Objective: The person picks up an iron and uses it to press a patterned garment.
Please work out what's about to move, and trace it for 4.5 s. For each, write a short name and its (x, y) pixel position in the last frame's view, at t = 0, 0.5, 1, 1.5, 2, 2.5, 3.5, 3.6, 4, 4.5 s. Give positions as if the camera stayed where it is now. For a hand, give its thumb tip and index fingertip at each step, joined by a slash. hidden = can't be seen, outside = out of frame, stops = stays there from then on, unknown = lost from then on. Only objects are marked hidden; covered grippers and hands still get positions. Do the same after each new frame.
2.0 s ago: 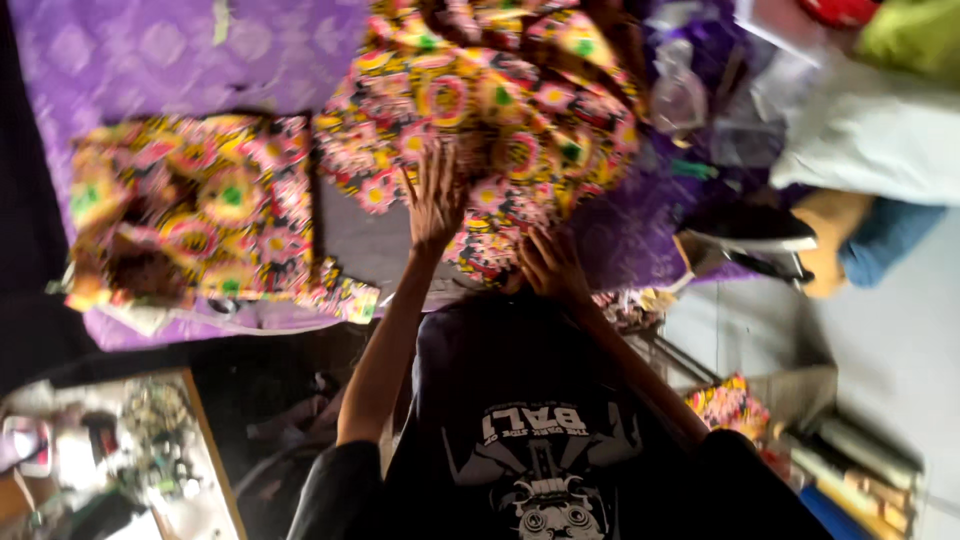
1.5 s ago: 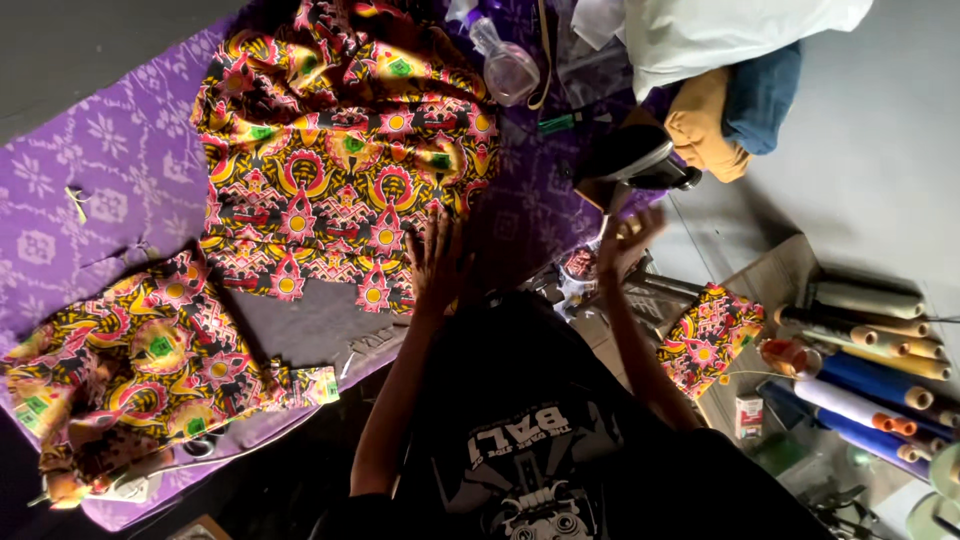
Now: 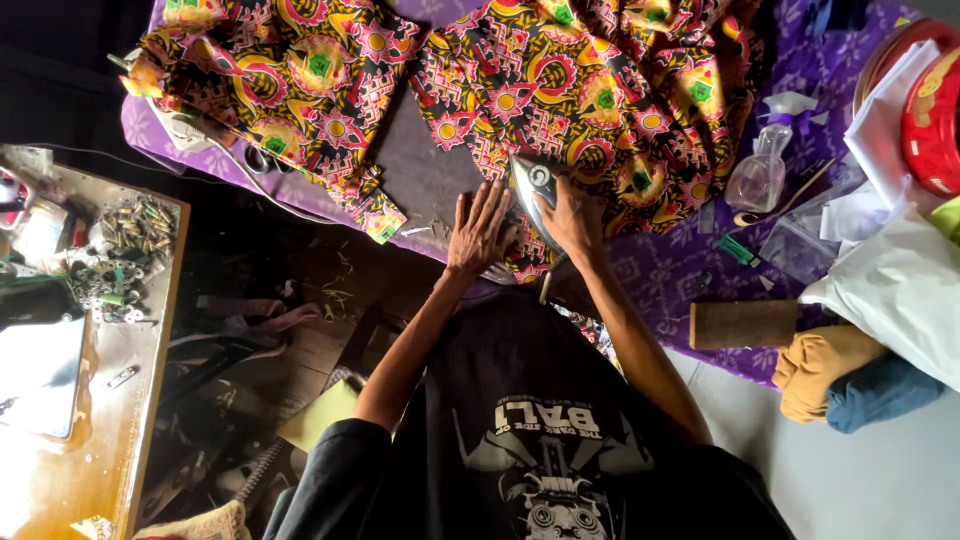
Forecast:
silver and black clothes iron: (542, 201) (534, 202) (538, 217) (552, 236) (551, 224) (503, 155) (459, 75) (459, 74) (454, 69) (474, 111)
left hand: (517, 229)/(508, 192) (508, 222)/(506, 191) (504, 167)/(510, 136) (522, 175)/(508, 135) (511, 185)/(494, 147) (489, 198)/(476, 163) (455, 173)/(447, 140) (454, 147)/(430, 114) (439, 137)/(424, 103) (447, 113)/(430, 74)
right hand: (535, 196)/(556, 189) (527, 196)/(550, 193) (534, 212)/(556, 210) (543, 235)/(568, 232) (544, 222)/(568, 220) (490, 139)/(515, 136) (443, 44)/(471, 35) (441, 51)/(467, 51) (440, 44)/(462, 50) (461, 93)/(486, 90)

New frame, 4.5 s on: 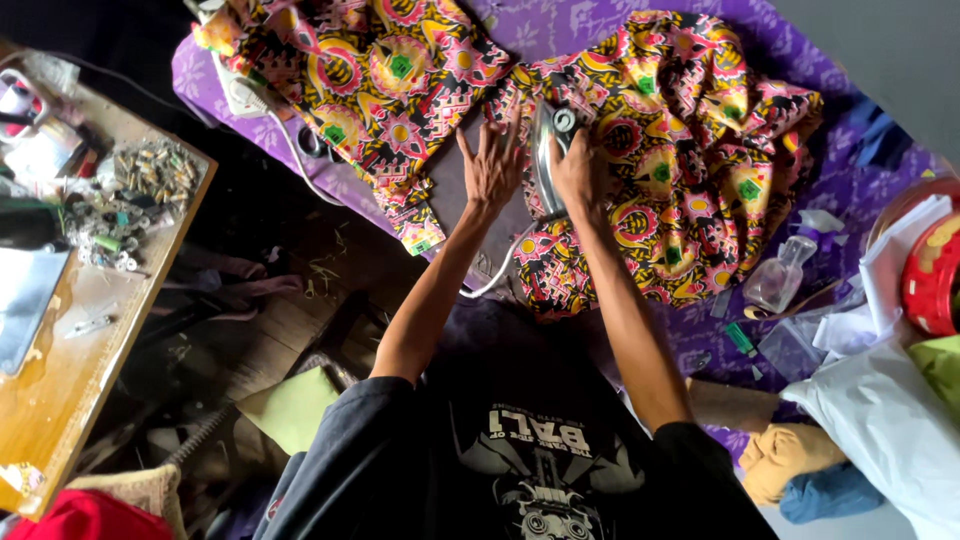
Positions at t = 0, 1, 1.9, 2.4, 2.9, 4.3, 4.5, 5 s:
silver and black clothes iron: (554, 158) (585, 264) (604, 258) (587, 265) (584, 272) (606, 272) stops
left hand: (523, 149)/(521, 110) (568, 154)/(560, 114) (563, 274)/(565, 233) (559, 273)/(560, 232) (554, 269)/(558, 233) (559, 237)/(570, 220) (570, 235)/(595, 211) (577, 240)/(602, 210)
right hand: (550, 139)/(572, 141) (585, 258)/(605, 265) (601, 251)/(618, 252) (585, 259)/(605, 262) (581, 267)/(603, 272) (596, 270)/(617, 258) (597, 272)/(621, 264) (589, 272)/(615, 281)

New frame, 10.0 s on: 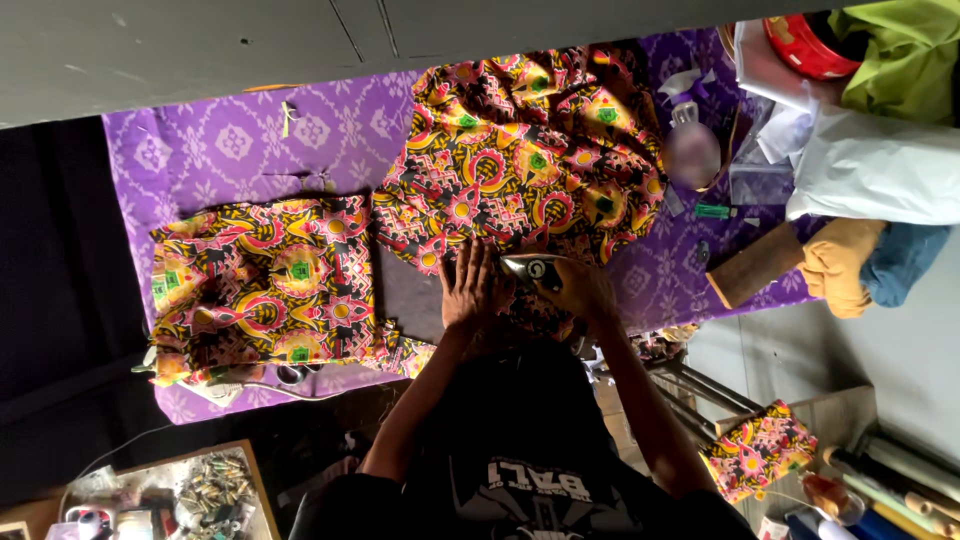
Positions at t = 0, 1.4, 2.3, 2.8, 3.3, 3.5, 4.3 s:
silver and black clothes iron: (546, 274) (544, 267) (541, 266) (528, 264) (515, 266) (516, 269) (518, 290)
left hand: (496, 277)/(488, 244) (492, 276)/(486, 243) (494, 277)/(484, 244) (486, 275)/(470, 245) (487, 283)/(465, 253) (489, 287)/(471, 260) (494, 298)/(475, 272)
right hand: (538, 286)/(561, 278) (537, 281)/(560, 272) (535, 271)/(558, 271) (517, 265)/(530, 258) (508, 262)/(516, 246) (503, 263)/(519, 246) (503, 281)/(514, 259)

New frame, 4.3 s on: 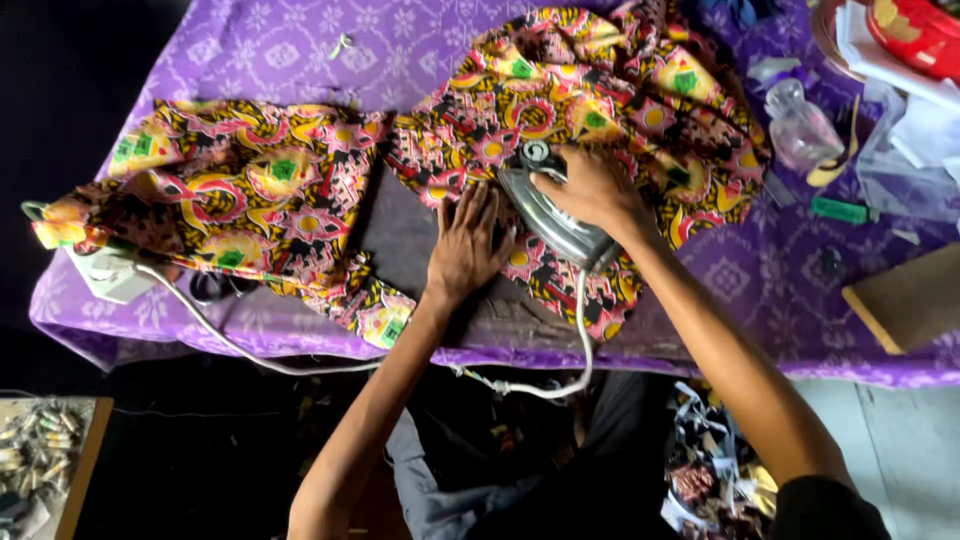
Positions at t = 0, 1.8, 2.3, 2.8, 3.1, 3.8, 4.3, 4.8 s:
silver and black clothes iron: (552, 214) (543, 170) (539, 170) (543, 187) (507, 172) (446, 134) (514, 176) (579, 221)
right hand: (532, 179)/(553, 169) (540, 162)/(560, 149) (537, 165)/(561, 149) (537, 164)/(560, 162) (495, 143)/(517, 140) (420, 98)/(446, 95) (495, 141)/(524, 134) (566, 187)/(596, 186)

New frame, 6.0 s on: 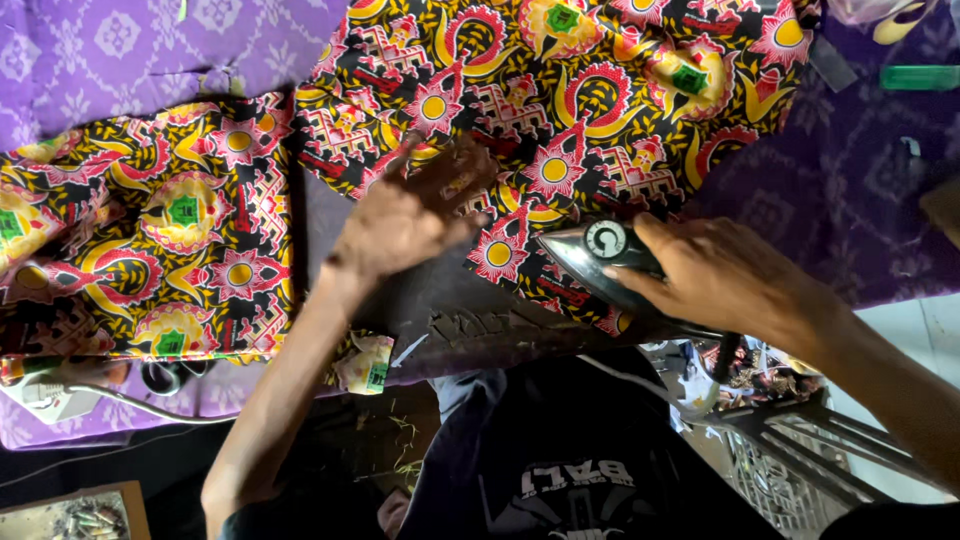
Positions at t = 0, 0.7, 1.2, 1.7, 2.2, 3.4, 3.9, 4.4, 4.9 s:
silver and black clothes iron: (630, 273) (616, 187) (637, 245) (636, 245) (696, 287) (530, 193) (440, 152) (366, 98) (366, 103)
left hand: (483, 220)/(501, 171) (608, 388)/(620, 286) (602, 373)/(609, 291) (554, 246)/(535, 188) (590, 276)/(576, 203) (521, 278)/(483, 214) (354, 123)/(326, 83) (332, 122)/(289, 90) (322, 124)/(284, 91)
right hand: (616, 265)/(658, 247) (594, 176)/(622, 132) (619, 242)/(646, 202) (616, 245)/(642, 182) (687, 298)/(733, 282) (505, 159)/(533, 139) (401, 119)/(441, 97) (310, 58)/(345, 33) (312, 65)/(346, 36)

